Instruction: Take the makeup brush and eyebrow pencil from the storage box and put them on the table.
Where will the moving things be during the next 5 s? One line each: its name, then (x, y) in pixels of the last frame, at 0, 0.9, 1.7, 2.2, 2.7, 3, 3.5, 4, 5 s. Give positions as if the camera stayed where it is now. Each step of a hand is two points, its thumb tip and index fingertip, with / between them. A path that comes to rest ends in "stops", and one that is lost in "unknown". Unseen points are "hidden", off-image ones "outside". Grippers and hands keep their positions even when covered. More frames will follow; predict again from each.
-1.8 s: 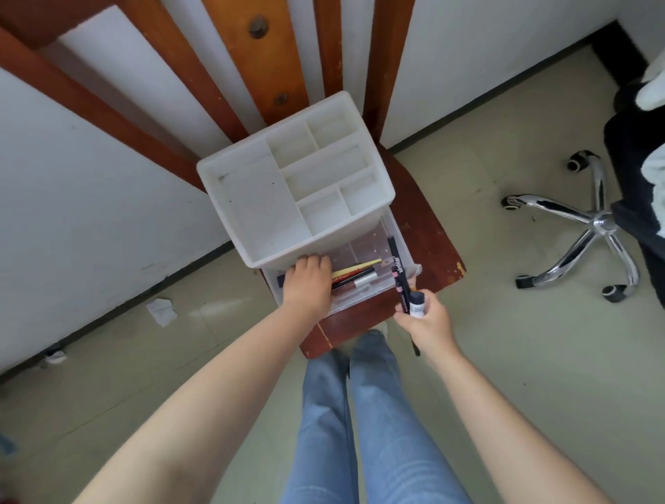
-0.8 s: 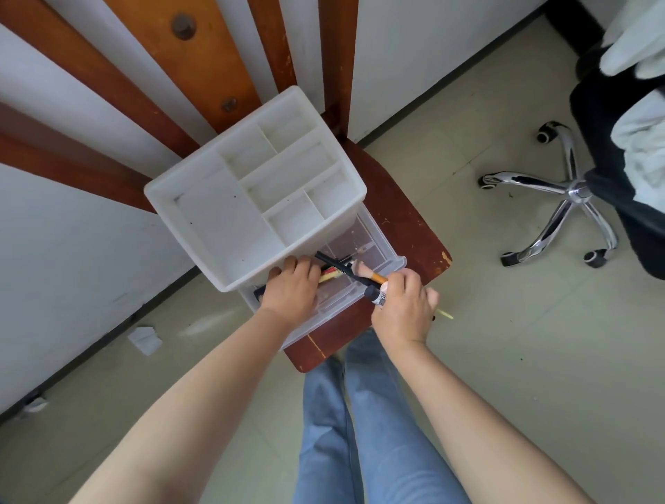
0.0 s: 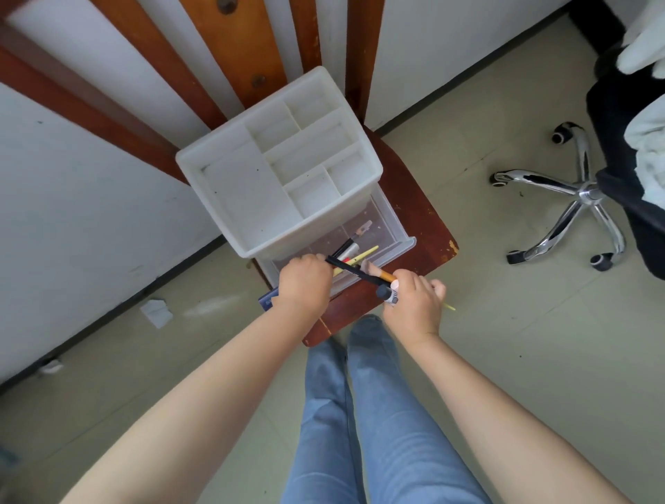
bunch of makeup brushes and black pencils: (384, 283) (308, 243) (279, 326) (159, 441) (164, 430) (176, 414) (167, 434) outside hidden
bunch of red, yellow and dark makeup pencils: (327, 270) (229, 271) (192, 376) outside (172, 502) (199, 462) (187, 480) outside outside
short black eyebrow pencil: hidden (210, 336) (210, 336) (210, 336) (210, 336) (187, 326) (186, 318) hidden hidden
clear plastic drawer: (341, 251) (311, 226) (304, 240) hidden hidden hidden hidden hidden hidden
left hand: (305, 279)/(312, 266) (216, 290)/(211, 274) (195, 400)/(194, 395) outside outside (207, 468)/(206, 467) (196, 484)/(195, 483) outside outside
right hand: (399, 299)/(395, 287) (322, 249)/(316, 239) (290, 325)/(281, 318) (163, 439)/(159, 432) (164, 425)/(158, 426) (170, 409)/(168, 412) (173, 418)/(166, 431) outside unknown

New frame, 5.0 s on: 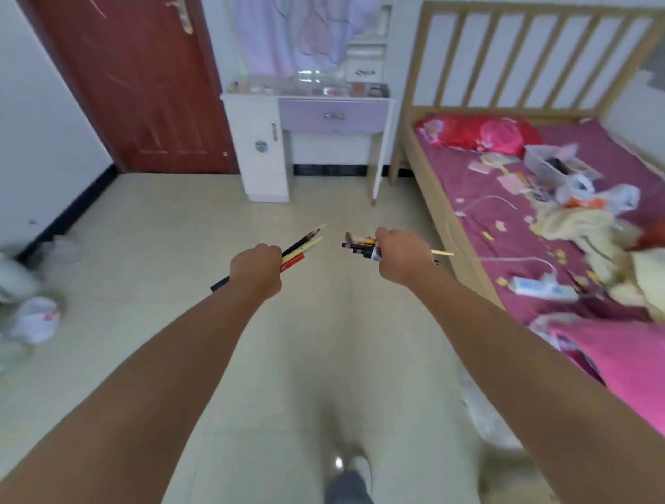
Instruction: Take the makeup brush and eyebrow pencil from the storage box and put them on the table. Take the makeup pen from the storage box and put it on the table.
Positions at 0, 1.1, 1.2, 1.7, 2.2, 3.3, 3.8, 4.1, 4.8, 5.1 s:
bunch of makeup brushes and black pencils: (374, 248) (321, 58) (321, 53) (318, 67) (320, 81) hidden hidden hidden hidden hidden
bunch of red, yellow and dark makeup pencils: (286, 258) (291, 56) (291, 52) (299, 65) (311, 78) hidden hidden hidden hidden hidden
left hand: (267, 270)/(269, 260) (281, 57)/(284, 53) (282, 52)/(285, 49) (294, 65)/(295, 64) (308, 80)/(307, 81) (388, 85)/(402, 84) (299, 205)/(307, 217) (158, 366)/(129, 422) unknown
right hand: (387, 257)/(383, 243) (328, 59)/(323, 51) (330, 59)/(326, 51) (322, 67)/(322, 66) (322, 82)/(323, 82) (385, 90)/(402, 86) (263, 214)/(248, 229) (67, 360)/outside unknown

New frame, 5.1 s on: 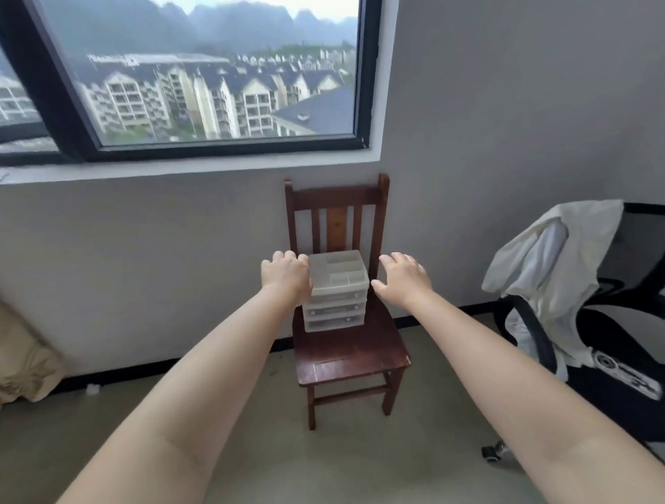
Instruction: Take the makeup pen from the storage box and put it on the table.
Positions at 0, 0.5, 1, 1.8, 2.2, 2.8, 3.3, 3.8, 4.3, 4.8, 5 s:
clear plastic drawer: (336, 322) (336, 322) (336, 322) (341, 335) (340, 323) stops
bunch of gold and pink makeup tubes: hidden hidden hidden (333, 316) (333, 316) (330, 329) (354, 330) (362, 335) (370, 333) stops
slim silver makeup pen: hidden hidden hidden hidden (320, 286) (320, 286) (324, 299) (336, 321) (357, 323) stops
small white tube with black ends: hidden hidden hidden (317, 299) (317, 299) (317, 299) (323, 310) (328, 332) (347, 332) stops
thin yellow makeup brush: hidden hidden hidden hidden (337, 264) (337, 264) (337, 264) (337, 264) (351, 271) (365, 279) (365, 277)
left hand: (304, 273)/(297, 262) (305, 260)/(302, 258) (308, 290)/(303, 276) (304, 292)/(303, 277) (304, 302)/(310, 301) (300, 298)/(309, 296) (313, 323)/(323, 316) (331, 336)/(323, 330) (353, 337)/(344, 335) (348, 340)/(346, 338) (351, 336)/(345, 337)
right hand: (372, 277)/(382, 257) (354, 294)/(360, 288) (337, 314)/(337, 319) (340, 337)/(340, 342) (339, 322)/(341, 325) (340, 327)/(333, 322) (361, 339)/(362, 337) (356, 348)/(360, 343) (359, 345)/(363, 336) stops

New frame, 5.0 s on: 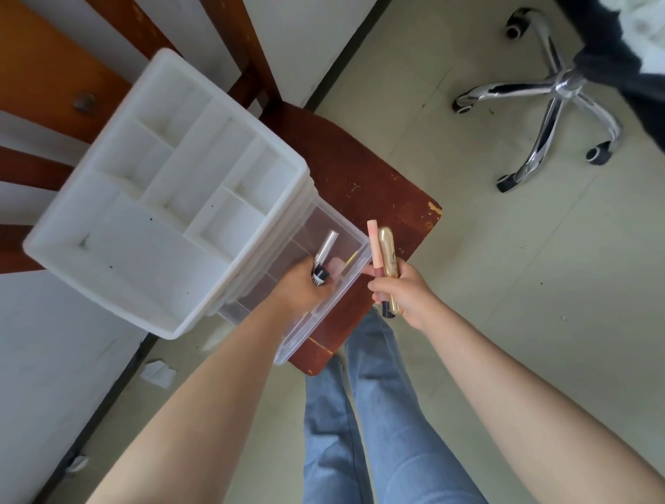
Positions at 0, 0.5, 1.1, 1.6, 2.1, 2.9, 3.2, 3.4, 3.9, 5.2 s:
clear plastic drawer: (301, 275) (301, 275) (301, 275) (301, 275) (299, 269) (286, 273) hidden hidden hidden hidden
bunch of gold and pink makeup tubes: (383, 265) (384, 268) (386, 269) (384, 274) (342, 284) (487, 354) outside hidden hidden hidden
slim silver makeup pen: (325, 249) (337, 253) (320, 265) (315, 283) (269, 296) (362, 298) outside hidden hidden hidden
small white tube with black ends: (319, 275) (328, 276) (314, 293) (305, 304) (262, 329) (324, 316) outside hidden hidden hidden
thin yellow makeup brush: (350, 260) (341, 277) (332, 293) (320, 294) (289, 328) (380, 499) hidden hidden hidden hidden
left hand: (338, 275)/(325, 275) (337, 278)/(325, 275) (321, 298)/(314, 281) (293, 313)/(293, 280) (268, 341)/(258, 326) (288, 324)/(304, 298) outside unknown
right hand: (367, 287)/(367, 263) (367, 286)/(367, 266) (366, 288)/(367, 267) (364, 291)/(367, 272) (327, 305)/(327, 291) (508, 369)/(512, 340) outside unknown

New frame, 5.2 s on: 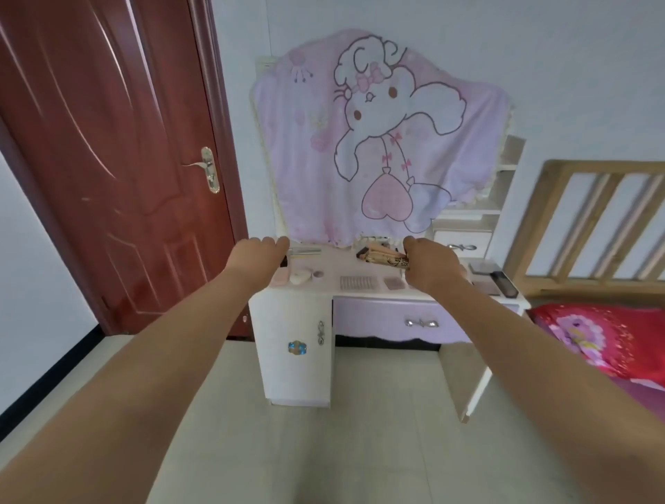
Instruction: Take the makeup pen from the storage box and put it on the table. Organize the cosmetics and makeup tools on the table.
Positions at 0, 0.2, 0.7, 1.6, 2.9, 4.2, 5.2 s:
bunch of gold and pink makeup tubes: (392, 257) (370, 229) (352, 244) (340, 241) (326, 239) stops
slim silver makeup pen: (303, 249) (311, 244) (321, 238) (327, 252) stops
small white tube with black ends: (284, 261) (293, 233) (316, 251) (319, 261) (272, 249) (315, 244) (311, 240)
thin yellow makeup brush: (306, 254) hidden hidden (310, 247) (282, 261) hidden (310, 246)
left hand: (258, 259)/(275, 243) (274, 224)/(288, 214) (318, 253)/(315, 248) (320, 255)/(315, 255) (266, 275)/(258, 273) (317, 252)/(314, 256) (257, 275)/(255, 272)
right hand: (415, 265)/(410, 253) (381, 235)/(382, 231) (355, 254)/(357, 253) (339, 248)/(341, 244) (286, 257)/(287, 258) (334, 246)/(335, 246) (278, 261)/(279, 262)

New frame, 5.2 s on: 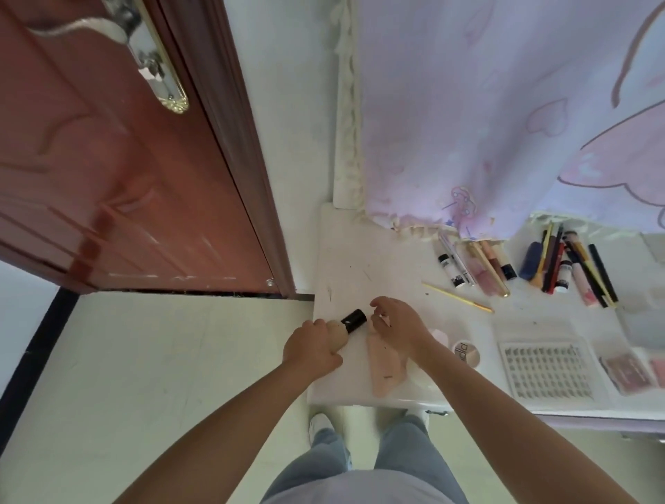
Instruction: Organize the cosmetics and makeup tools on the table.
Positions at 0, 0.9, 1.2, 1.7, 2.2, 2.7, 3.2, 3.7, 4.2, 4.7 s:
beige foundation bottle with black cap: (341, 329) (375, 244) (377, 211) (368, 188) (355, 197) (349, 196) (346, 205) (349, 298) (362, 333) (344, 338)
left hand: (333, 354)/(322, 335) (370, 259)/(356, 245) (376, 232)/(369, 224) (360, 209)/(348, 192) (342, 211)/(335, 190) (343, 207)/(336, 177) (337, 216)/(333, 190) (339, 311)/(339, 301) (359, 344)/(359, 331) (338, 349)/(347, 329)
right hand: (375, 315)/(370, 305) (410, 213)/(414, 235) (408, 172)/(407, 193) (389, 162)/(393, 182) (381, 195)/(373, 167) (372, 185)/(367, 178) (375, 194)/(372, 193) (382, 291)/(367, 278) (371, 334)/(363, 317) (383, 330)/(376, 313)

